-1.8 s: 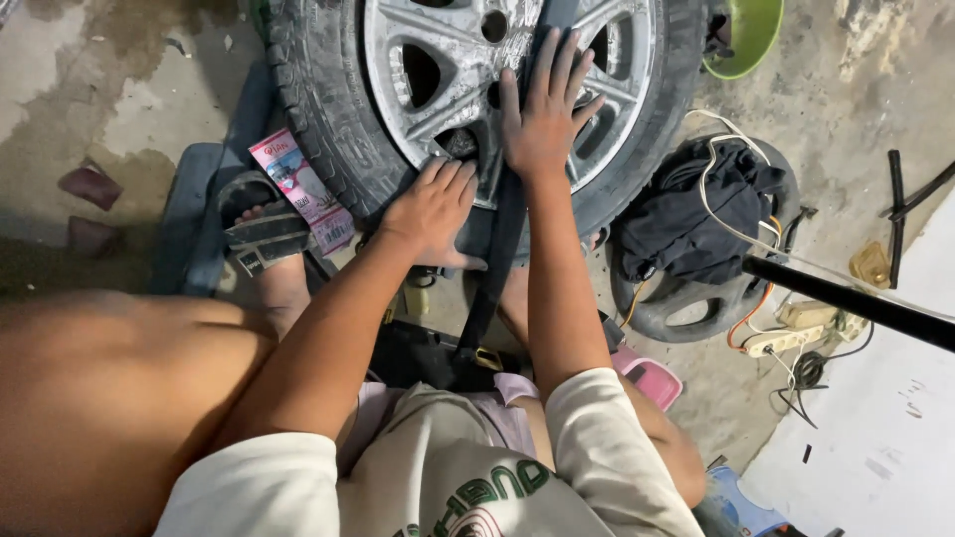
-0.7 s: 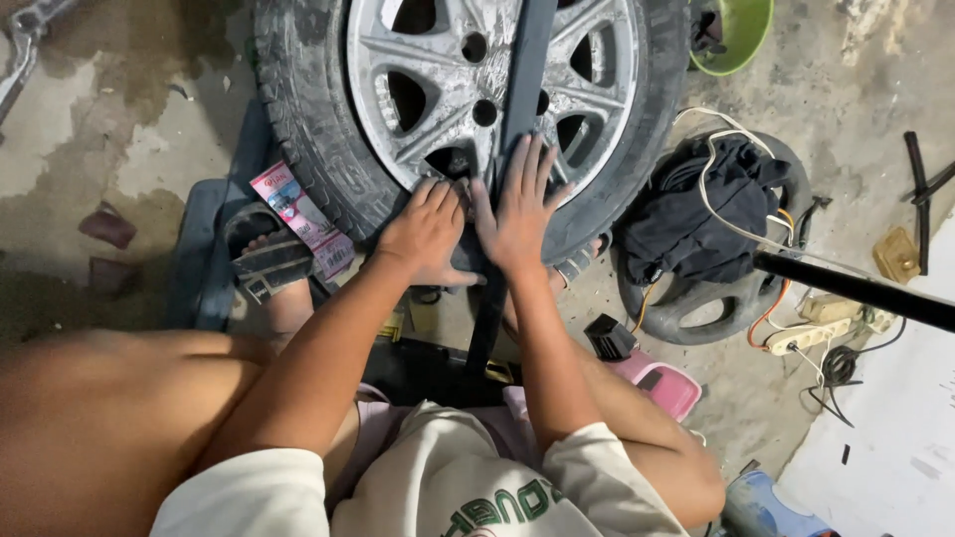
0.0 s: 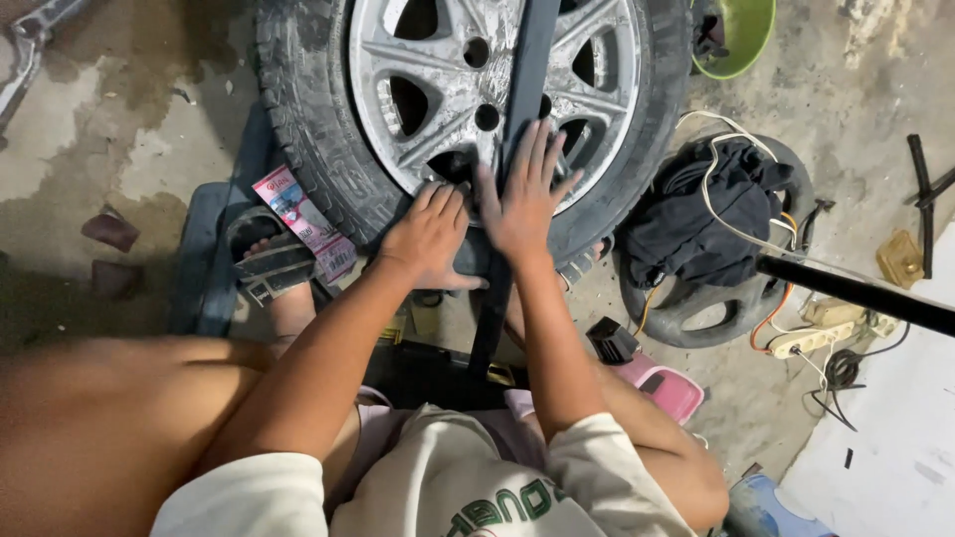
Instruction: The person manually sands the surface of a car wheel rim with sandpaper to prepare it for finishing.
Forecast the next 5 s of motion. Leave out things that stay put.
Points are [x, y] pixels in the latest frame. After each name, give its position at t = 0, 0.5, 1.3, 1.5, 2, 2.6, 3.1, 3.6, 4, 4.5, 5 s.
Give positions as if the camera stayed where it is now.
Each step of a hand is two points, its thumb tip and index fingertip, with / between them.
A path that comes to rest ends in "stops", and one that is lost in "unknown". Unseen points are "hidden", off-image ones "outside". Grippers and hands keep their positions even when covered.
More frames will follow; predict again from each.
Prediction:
left hand: [471, 283]/[461, 205] [452, 278]/[463, 199] [457, 286]/[456, 211] [457, 279]/[459, 205] [462, 275]/[462, 202] [459, 283]/[464, 201] [466, 278]/[459, 204] [475, 281]/[456, 191] stops
right hand: [478, 170]/[530, 125] [466, 254]/[520, 207] [467, 204]/[521, 160] [473, 100]/[534, 60] [462, 219]/[515, 169] [470, 236]/[512, 183] [475, 104]/[518, 58] [476, 78]/[526, 32] [471, 210]/[521, 162] [491, 72]/[550, 29] [478, 167]/[518, 121]

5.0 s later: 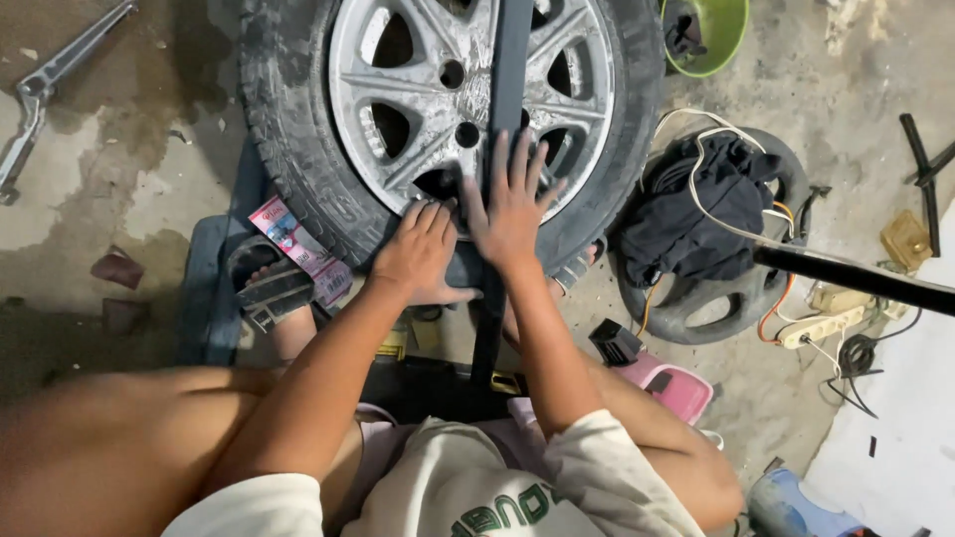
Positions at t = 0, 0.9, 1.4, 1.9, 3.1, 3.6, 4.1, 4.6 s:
left hand: [471, 293]/[450, 224] [473, 291]/[451, 205] [459, 293]/[454, 212] [452, 288]/[459, 206] [467, 287]/[460, 210] [472, 289]/[456, 211] [463, 280]/[459, 203] [479, 289]/[452, 206]
right hand: [466, 182]/[502, 134] [475, 94]/[523, 51] [469, 203]/[502, 156] [469, 263]/[505, 213] [483, 111]/[523, 68] [475, 179]/[511, 133] [470, 262]/[510, 212] [476, 120]/[522, 75]

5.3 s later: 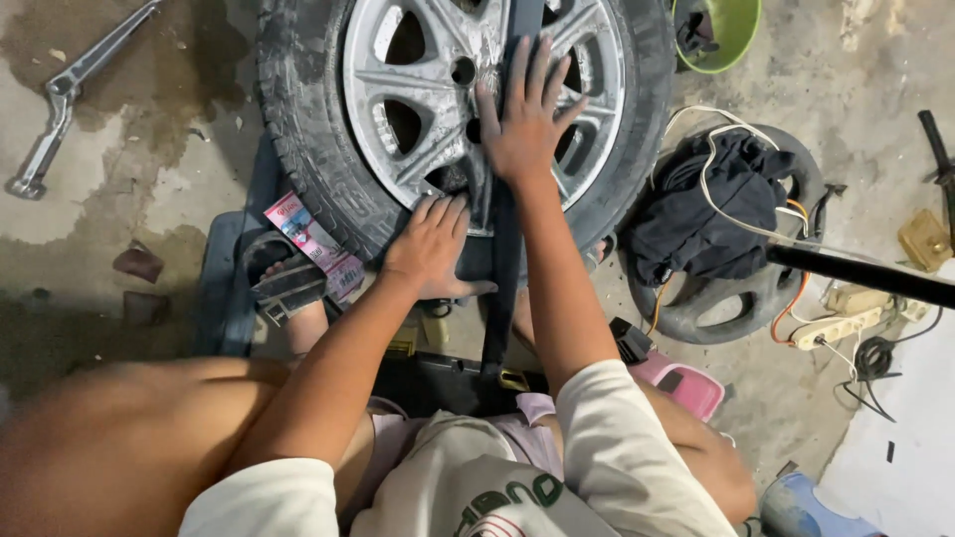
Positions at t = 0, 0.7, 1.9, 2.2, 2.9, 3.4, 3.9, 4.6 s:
left hand: [475, 282]/[466, 208] [481, 287]/[459, 214] [479, 272]/[460, 211] [484, 288]/[454, 205] [478, 287]/[460, 207] [468, 250]/[461, 207] [463, 241]/[461, 202] [465, 292]/[454, 215]
right hand: [479, 86]/[524, 42] [475, 205]/[510, 155] [455, 228]/[490, 172] [462, 177]/[500, 128] [509, 228]/[511, 196] [446, 256]/[490, 196] [442, 274]/[492, 207] [441, 212]/[494, 154]

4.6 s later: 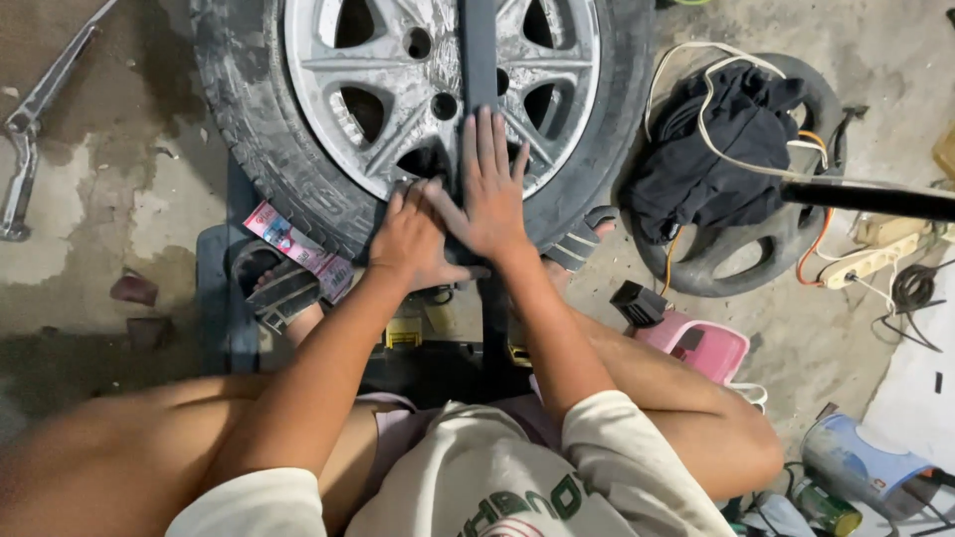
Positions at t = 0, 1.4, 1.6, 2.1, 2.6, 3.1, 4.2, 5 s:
left hand: [464, 275]/[442, 198] [434, 243]/[421, 186] [434, 271]/[403, 179] [454, 269]/[405, 180] [462, 264]/[436, 174] [449, 260]/[434, 172] [457, 226]/[445, 172] [455, 240]/[439, 174]
right hand: [423, 197]/[468, 128] [413, 252]/[462, 183] [401, 199]/[450, 132] [411, 197]/[455, 127] [438, 194]/[471, 135] [427, 204]/[471, 138] [436, 235]/[485, 170] [430, 224]/[488, 165]

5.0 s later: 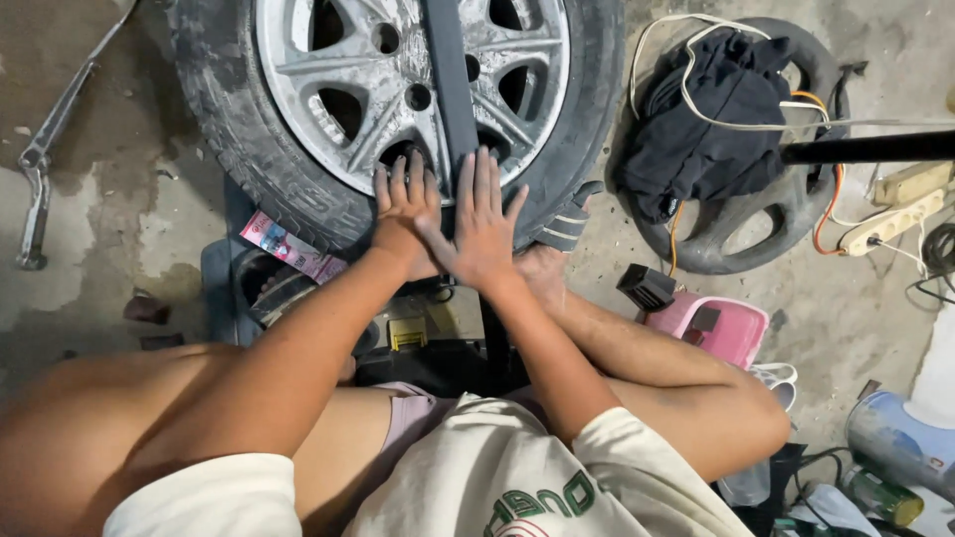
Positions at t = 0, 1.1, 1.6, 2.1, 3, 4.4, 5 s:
left hand: [450, 238]/[428, 174] [446, 246]/[431, 173] [457, 240]/[430, 175] [444, 213]/[431, 170] [450, 230]/[435, 174] [468, 268]/[435, 175] [457, 263]/[435, 176]
right hand: [418, 218]/[469, 155] [429, 206]/[477, 149] [432, 215]/[471, 159] [434, 245]/[468, 181] [444, 232]/[471, 173] [444, 198]/[469, 139] [456, 240]/[481, 178]

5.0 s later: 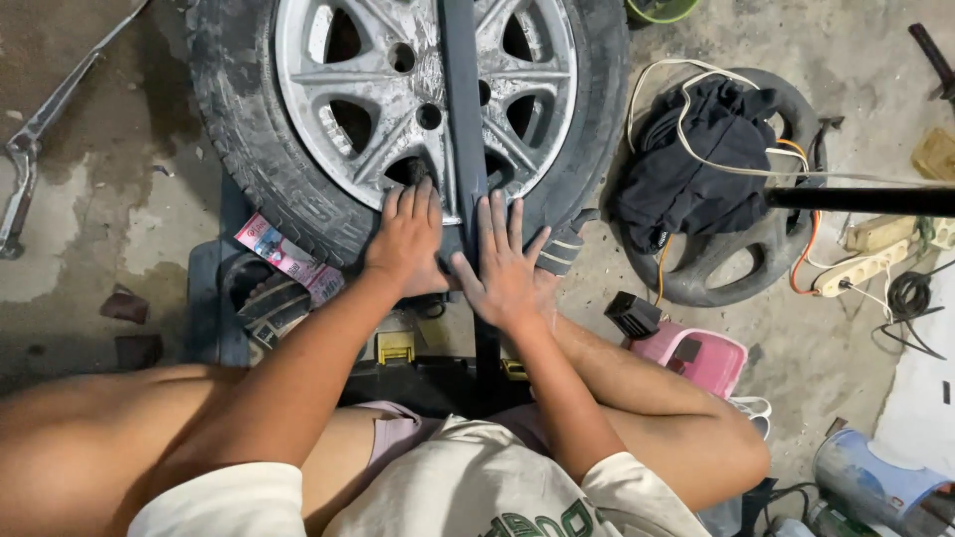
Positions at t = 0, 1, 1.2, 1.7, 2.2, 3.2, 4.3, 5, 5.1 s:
small dark piece of sandpaper: hidden hidden hidden hidden hidden [508, 235] [518, 209] [501, 201] [503, 217]
left hand: [448, 276]/[433, 190] [455, 284]/[433, 187] [449, 272]/[435, 189] [449, 287]/[438, 192] [457, 287]/[438, 195] [468, 289]/[438, 194] [482, 290]/[442, 198] stops
right hand: [451, 255]/[480, 197] [450, 214]/[478, 163] [457, 261]/[480, 207] [465, 253]/[487, 200] [456, 230]/[482, 180] [482, 223]/[511, 223] [494, 188]/[515, 210] [488, 177]/[498, 192] [489, 193]/[499, 213]

